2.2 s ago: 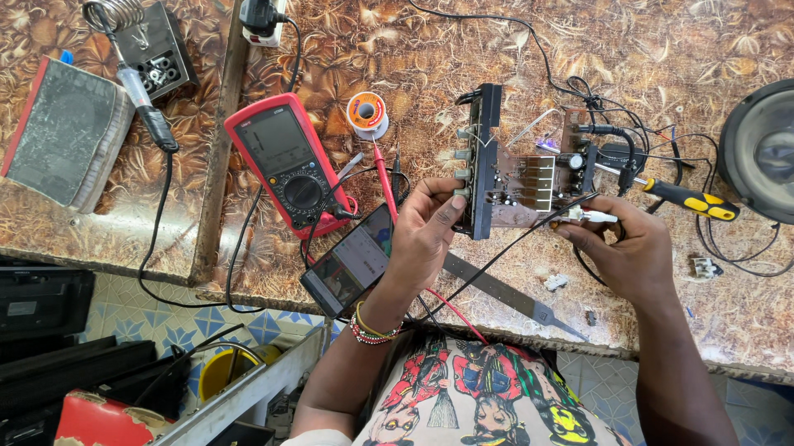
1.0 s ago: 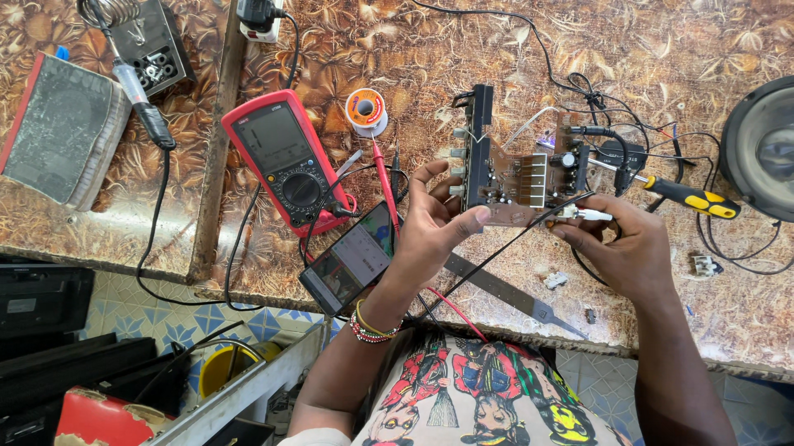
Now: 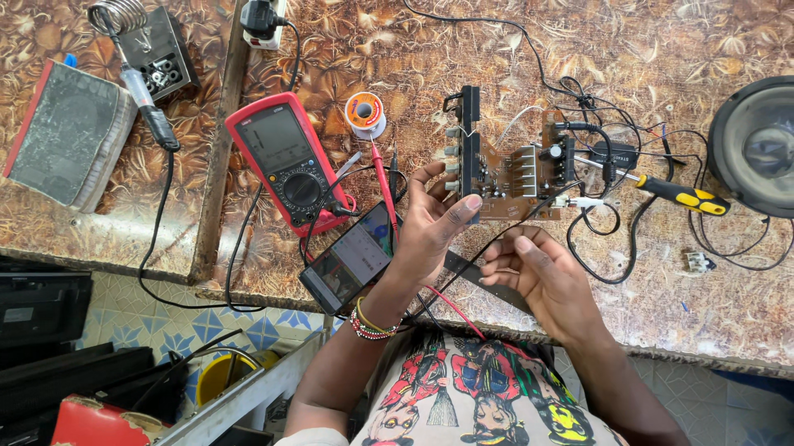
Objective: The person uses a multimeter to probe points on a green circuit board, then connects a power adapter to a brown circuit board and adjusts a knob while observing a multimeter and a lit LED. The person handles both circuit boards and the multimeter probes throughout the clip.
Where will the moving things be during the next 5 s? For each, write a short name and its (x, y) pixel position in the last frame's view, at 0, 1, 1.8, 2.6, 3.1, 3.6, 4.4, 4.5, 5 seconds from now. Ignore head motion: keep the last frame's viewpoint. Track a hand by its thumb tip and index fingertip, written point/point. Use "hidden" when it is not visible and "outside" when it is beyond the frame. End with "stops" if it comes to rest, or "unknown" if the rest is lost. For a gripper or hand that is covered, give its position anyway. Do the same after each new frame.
brown circuit board with black knob panel: (509, 165) (522, 173) stops
left hand: (474, 203)/(442, 168) (452, 187)/(461, 194) (461, 193)/(460, 197) (457, 190)/(458, 209) (458, 193)/(457, 204) (463, 191)/(461, 208) (464, 200)/(462, 201) (465, 200)/(463, 199) (458, 192)/(460, 207)
right hand: (521, 244)/(505, 236) (524, 227)/(518, 233) stops

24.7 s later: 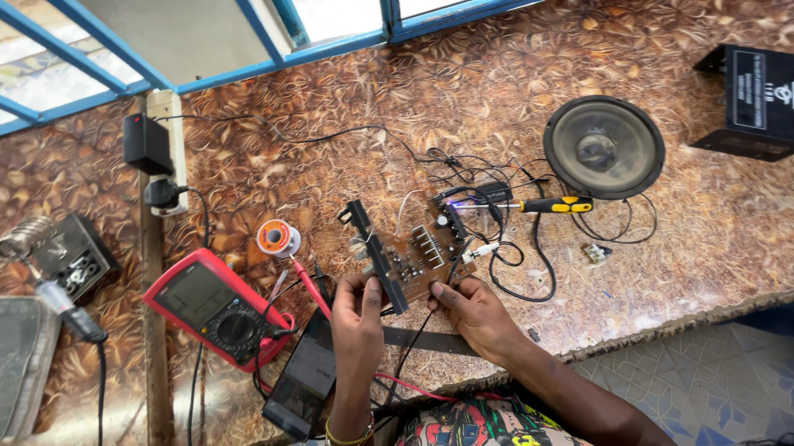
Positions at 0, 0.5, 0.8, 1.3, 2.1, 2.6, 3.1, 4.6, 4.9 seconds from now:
brown circuit board with black knob panel: (414, 247) (416, 247) (415, 247) (412, 251) (411, 256) (409, 261) (405, 268) stops
left hand: (373, 284)/(378, 283) (371, 284)/(377, 284) (370, 277)/(381, 290) (352, 279)/(361, 276) (356, 281)/(360, 275) (344, 279)/(350, 278) (336, 274)/(341, 267) (326, 271)/(336, 265) (324, 270)/(340, 271)
right hand: (438, 290)/(432, 293) (438, 285)/(432, 289) (440, 284)/(434, 289) (442, 290)/(439, 299) (441, 293)/(438, 302) (441, 296)/(434, 303) (440, 306)/(442, 319) (435, 306)/(439, 320) (436, 305)/(451, 323)

